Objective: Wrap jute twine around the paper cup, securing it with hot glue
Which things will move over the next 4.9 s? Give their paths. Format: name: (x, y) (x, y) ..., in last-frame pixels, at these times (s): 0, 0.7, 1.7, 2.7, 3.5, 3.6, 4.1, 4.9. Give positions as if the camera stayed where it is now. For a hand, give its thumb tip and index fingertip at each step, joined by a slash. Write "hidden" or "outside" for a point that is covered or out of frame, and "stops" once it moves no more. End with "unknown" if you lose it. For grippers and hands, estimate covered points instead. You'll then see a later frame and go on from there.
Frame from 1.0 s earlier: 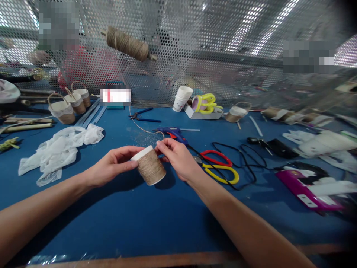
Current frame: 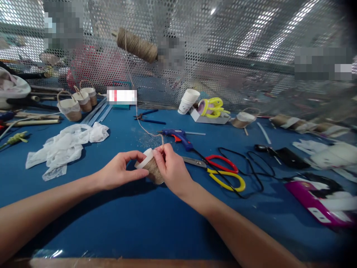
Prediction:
twine-wrapped paper cup: (151, 167) (150, 170) (154, 168) (150, 160) stops
blue hot glue gun: (178, 137) (178, 137) (178, 137) (191, 142) (181, 164) (179, 166) (180, 164) hidden
jute twine strand: (145, 130) (138, 130) (131, 126) stops
left hand: (149, 171)/(149, 166) (149, 172)/(145, 174) (146, 166)/(142, 170) (140, 161)/(138, 166) (142, 159)/(140, 164) (142, 159)/(140, 164) (142, 160)/(141, 164) (140, 162)/(140, 164)
right hand: (155, 151)/(157, 156) (152, 154)/(153, 159) (158, 145)/(159, 142) (178, 153)/(176, 155) (174, 170)/(175, 172) stops

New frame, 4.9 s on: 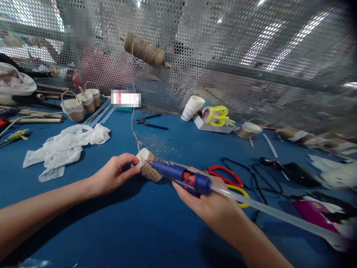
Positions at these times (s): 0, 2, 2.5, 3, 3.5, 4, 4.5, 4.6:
blue hot glue gun: hidden (181, 176) (183, 165) (180, 176) (185, 171) (185, 158) (182, 137) (178, 138)

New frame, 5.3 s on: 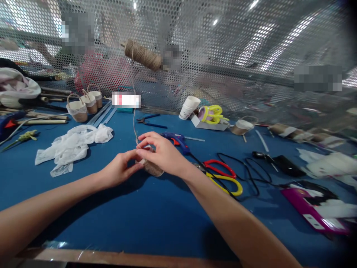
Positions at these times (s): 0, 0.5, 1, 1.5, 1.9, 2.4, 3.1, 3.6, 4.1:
jute twine strand: (134, 129) (141, 131) (141, 131) (141, 132) (139, 132) stops
left hand: (143, 164)/(147, 155) (142, 163)/(147, 149) (142, 164)/(147, 150) (142, 165)/(148, 149) (141, 166)/(148, 148) (146, 172)/(145, 161) (144, 171)/(145, 170) (149, 176)/(147, 169) (146, 173)/(145, 171)
right hand: (139, 151)/(139, 151) (156, 144)/(159, 147) (155, 143)/(157, 148) (154, 144)/(156, 149) (152, 146)/(155, 152) (156, 145)/(156, 150) (154, 148)/(154, 153) (151, 154)/(151, 158) (152, 154)/(151, 155)

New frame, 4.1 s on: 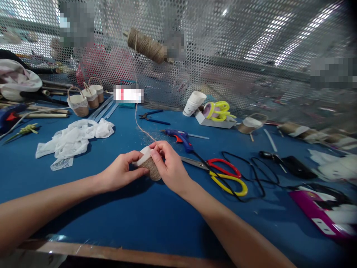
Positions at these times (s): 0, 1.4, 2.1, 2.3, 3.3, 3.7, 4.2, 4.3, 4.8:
blue hot glue gun: (181, 138) (180, 134) (182, 127) (195, 132) (188, 156) (183, 165) (185, 166) (183, 168) (183, 168)
left hand: (147, 170)/(146, 168) (145, 166)/(143, 170) (143, 165)/(142, 170) (143, 165)/(142, 170) (146, 165)/(150, 163) (147, 164)/(150, 161) stops
right hand: (154, 150)/(152, 152) (180, 135)/(183, 133) (184, 137)/(184, 132) (185, 141)/(185, 143) (180, 167)/(180, 173) (177, 173)/(175, 173) stops

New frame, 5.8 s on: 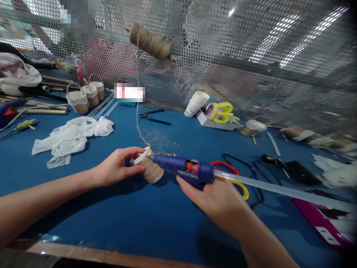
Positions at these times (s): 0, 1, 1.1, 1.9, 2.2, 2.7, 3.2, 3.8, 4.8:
blue hot glue gun: (187, 167) (189, 165) (189, 163) (186, 170) (183, 172) (190, 163) (189, 163) (188, 165) (180, 171)
right hand: (181, 179)/(176, 177) (181, 172)/(177, 174) (183, 170)/(178, 174) (179, 177)/(173, 177) (179, 180)/(172, 180) (182, 172)/(180, 176) (180, 172)/(183, 181) (179, 173)/(185, 186) (174, 178)/(170, 180)

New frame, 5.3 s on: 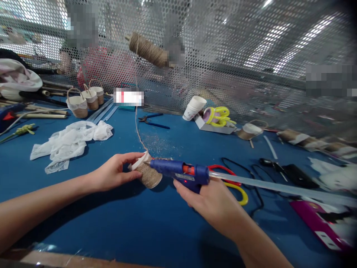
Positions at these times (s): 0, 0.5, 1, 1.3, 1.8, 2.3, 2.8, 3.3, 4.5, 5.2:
twine-wrapped paper cup: (147, 171) (148, 171) (149, 171) (149, 171) (147, 172) (147, 174) (147, 176) (145, 175) (147, 179) (149, 179)
blue hot glue gun: (182, 171) (185, 161) (179, 138) (174, 137) (176, 142) stops
jute twine strand: (137, 130) (137, 130) (137, 130) (137, 130) (147, 121) (149, 125) (152, 124) stops
left hand: (143, 173)/(151, 157) (142, 174)/(149, 156) (142, 174)/(149, 156) (141, 175)/(148, 158) (141, 173)/(147, 153) (142, 172)/(148, 152) (141, 173)/(148, 151) (141, 171)/(147, 150) (140, 176)/(148, 153) (149, 182)/(146, 175)
right hand: (175, 181)/(176, 189) (177, 169)/(183, 181) (179, 139)/(182, 146) (168, 137)/(169, 144) (157, 143)/(155, 149) (164, 150)/(165, 156) (162, 151)/(163, 158) (165, 150)/(165, 158) (158, 154)/(160, 162) (154, 159)/(157, 164)

